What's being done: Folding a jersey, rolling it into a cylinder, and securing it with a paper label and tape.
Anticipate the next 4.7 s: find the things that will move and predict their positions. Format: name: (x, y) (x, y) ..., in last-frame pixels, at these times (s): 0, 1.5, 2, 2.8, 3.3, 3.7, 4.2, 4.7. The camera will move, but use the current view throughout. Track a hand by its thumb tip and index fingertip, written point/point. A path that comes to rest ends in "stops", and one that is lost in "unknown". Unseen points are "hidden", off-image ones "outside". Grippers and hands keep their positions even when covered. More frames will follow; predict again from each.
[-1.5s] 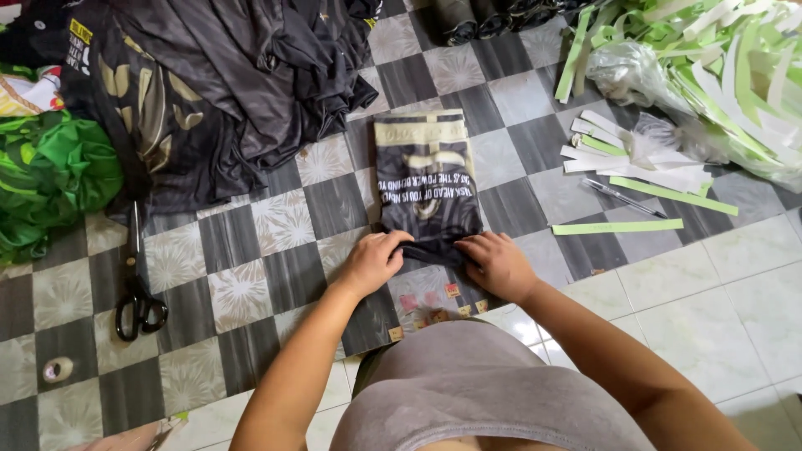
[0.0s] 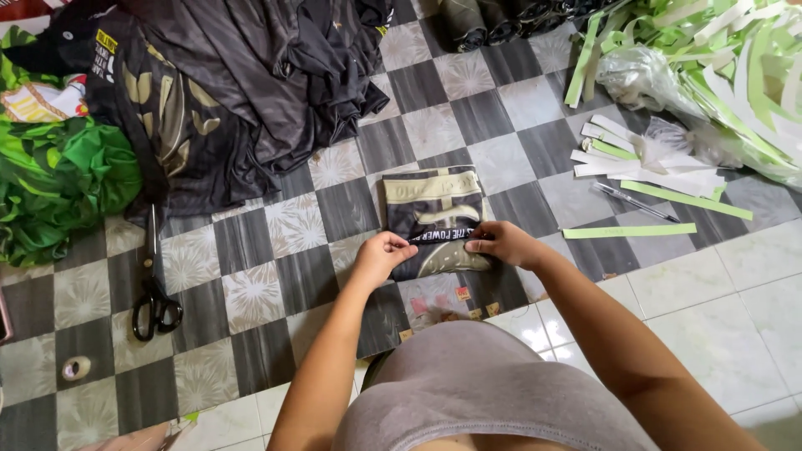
black and olive printed jersey: (434, 225) (426, 237) (432, 242) (427, 216) (432, 243) stops
light green paper strip: (629, 231) (629, 231) (629, 231) (634, 222) (590, 243) (478, 248) (419, 232) (435, 243)
left hand: (417, 249)/(407, 244) (431, 262)/(434, 241) (425, 241)/(424, 233) (442, 214)/(427, 201) (439, 230)/(423, 225) (428, 233)/(421, 224) (424, 239)/(417, 230) (434, 243)/(416, 238)
right hand: (464, 245)/(468, 239) (449, 268)/(447, 237) (446, 241)/(447, 229) (602, 233)/(593, 218) (598, 262)/(605, 254) (467, 239)/(472, 233) (430, 243)/(436, 237) (461, 262)/(464, 244)

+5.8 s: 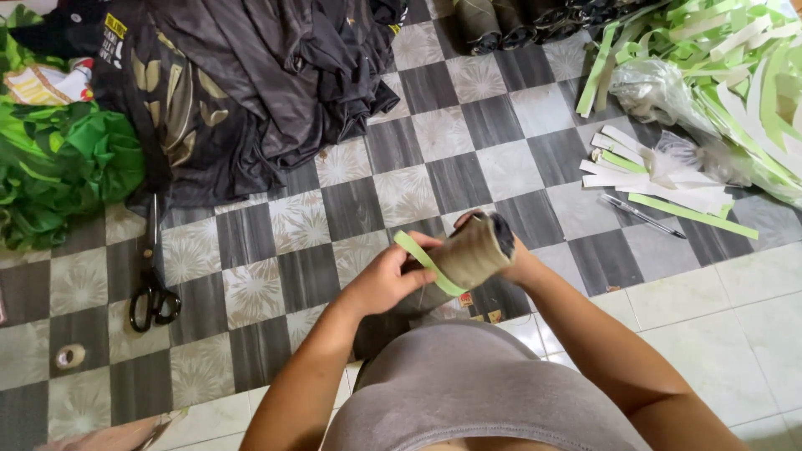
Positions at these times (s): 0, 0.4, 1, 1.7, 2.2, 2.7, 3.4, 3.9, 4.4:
black and olive printed jersey: (454, 266) (435, 280) (429, 282) (427, 281) (425, 283) (426, 288) (337, 316) outside outside
light green paper strip: (429, 263) (431, 287) (430, 290) (429, 287) (429, 287) (429, 293) (328, 315) outside outside
left hand: (434, 278)/(436, 246) (428, 295)/(434, 273) (429, 294)/(425, 235) (437, 297)/(431, 264) (438, 299)/(426, 279) (435, 304)/(425, 283) (350, 319)/(329, 302) outside outside
right hand: (448, 258)/(444, 245) (437, 255)/(432, 257) (430, 261)/(430, 258) (427, 307)/(434, 269) (434, 273)/(436, 267) (436, 277)/(436, 267) (352, 315)/(351, 288) outside/(135, 445) outside

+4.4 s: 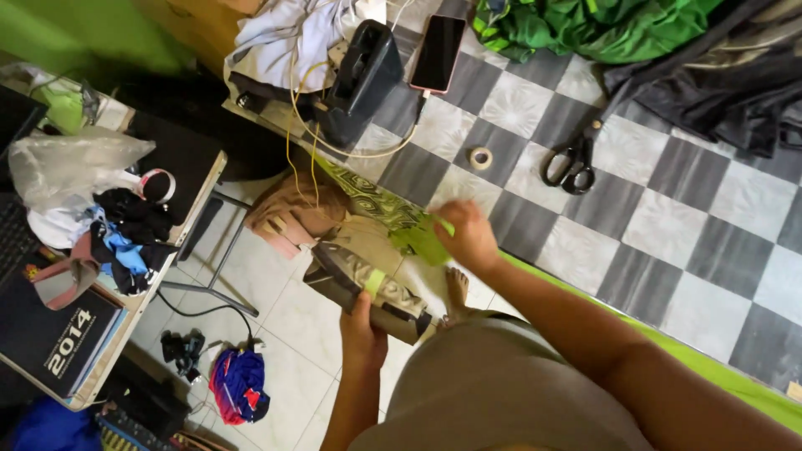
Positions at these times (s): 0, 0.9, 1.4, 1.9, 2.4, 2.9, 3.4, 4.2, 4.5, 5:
black and olive printed jersey: (370, 292) (358, 202) (365, 210) (347, 227) (345, 226) (331, 222) (327, 213) (305, 184) (314, 187) (315, 186)
light green paper strip: (373, 282) (375, 194) (354, 205) (343, 217) (347, 214) (321, 199) (323, 202) (312, 182) (322, 186) (318, 197)
left hand: (370, 286)/(368, 279) (363, 194)/(364, 195) (372, 202)/(383, 201) (358, 215)/(372, 217) (359, 213)/(374, 217) (339, 201)/(365, 203) (328, 204)/(345, 212) (302, 178)/(317, 180) (299, 176)/(318, 168) (297, 172)/(313, 161)
right hand: (432, 230)/(430, 216) (428, 171)/(424, 167) (339, 191)/(332, 190) (320, 202)/(315, 201) (320, 203)/(318, 203) (315, 207)/(310, 202) (335, 225)/(318, 205) (420, 211)/(420, 214) (373, 187)/(372, 196) (315, 187)/(321, 186)

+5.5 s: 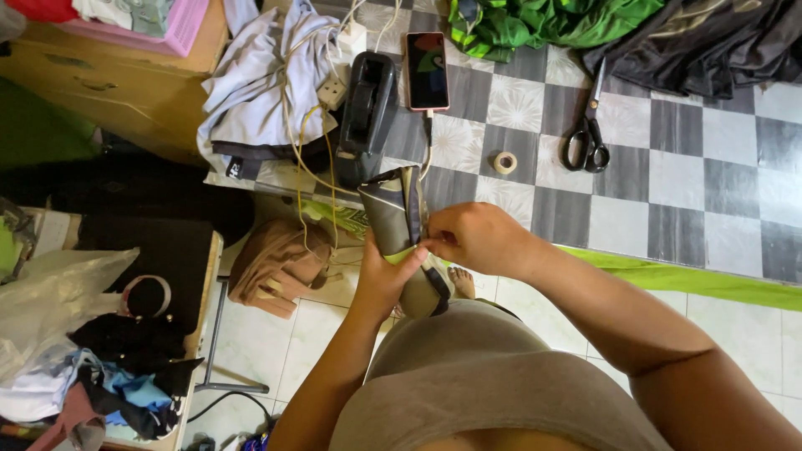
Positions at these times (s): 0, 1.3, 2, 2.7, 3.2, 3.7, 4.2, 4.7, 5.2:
black and olive printed jersey: (405, 242) (723, 257) outside (776, 163) outside outside stops
light green paper strip: (401, 256) (728, 260) outside (778, 162) outside outside stops
left hand: (426, 250)/(396, 216) (692, 239)/(687, 220) outside/(782, 142) (794, 179)/(745, 173) outside/(784, 116) (686, 179)/(663, 165) (740, 172)/(705, 153) outside outside
right hand: (429, 247)/(438, 243) (795, 305)/(737, 259) outside outside outside outside outside outside outside

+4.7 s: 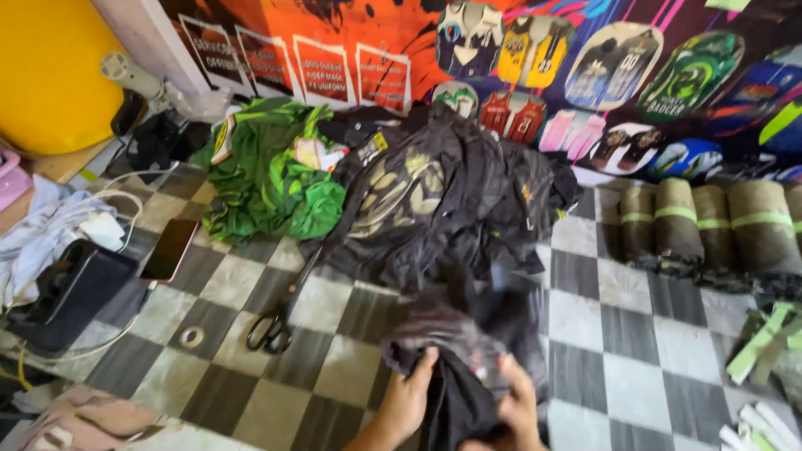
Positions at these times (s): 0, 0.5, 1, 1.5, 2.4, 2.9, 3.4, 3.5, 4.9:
dark grey polo jersey: (470, 351) (503, 439) (386, 373) (413, 354) (442, 363) (445, 366) (432, 364) (409, 364) (475, 163)
left hand: (434, 359)/(431, 346) (317, 430)/(332, 413) (284, 384)/(290, 382) (318, 316)/(320, 309) (343, 361)/(346, 347) (341, 355)/(352, 357) (275, 371)/(275, 362) (242, 380)/(228, 370) unknown
right hand: (487, 417)/(496, 390) (638, 409)/(633, 348) (404, 328)/(409, 308) outside/(527, 444) (442, 369)/(434, 349) (457, 357)/(446, 359) (413, 377)/(411, 374) (464, 341)/(470, 333) outside

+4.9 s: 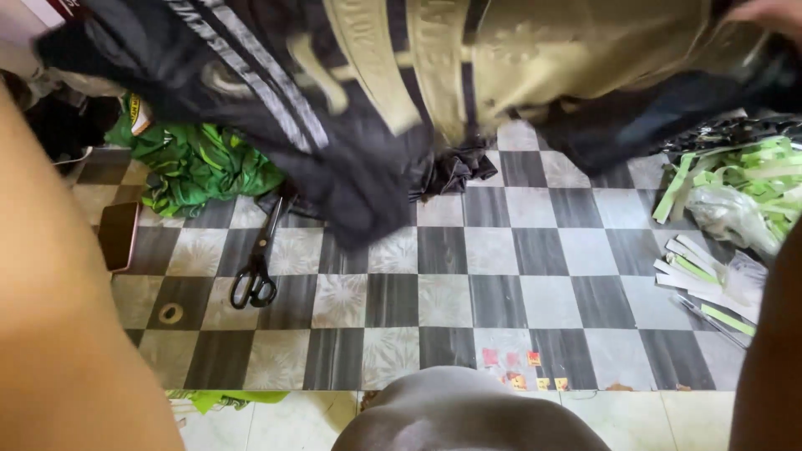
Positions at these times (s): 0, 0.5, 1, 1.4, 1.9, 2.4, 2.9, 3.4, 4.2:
dark grey polo jersey: (414, 81) (471, 247) (467, 277) (471, 272) (462, 279) (463, 278) (463, 278) (450, 280) (442, 280)
right hand: (729, 27)/(734, 49) (675, 292)/(656, 279) (633, 363)/(632, 353) (561, 303)/(571, 274) (554, 308)/(574, 281) (552, 302)/(575, 276) (366, 400)/(350, 384) (343, 383)/(334, 369) (380, 309)/(355, 303)

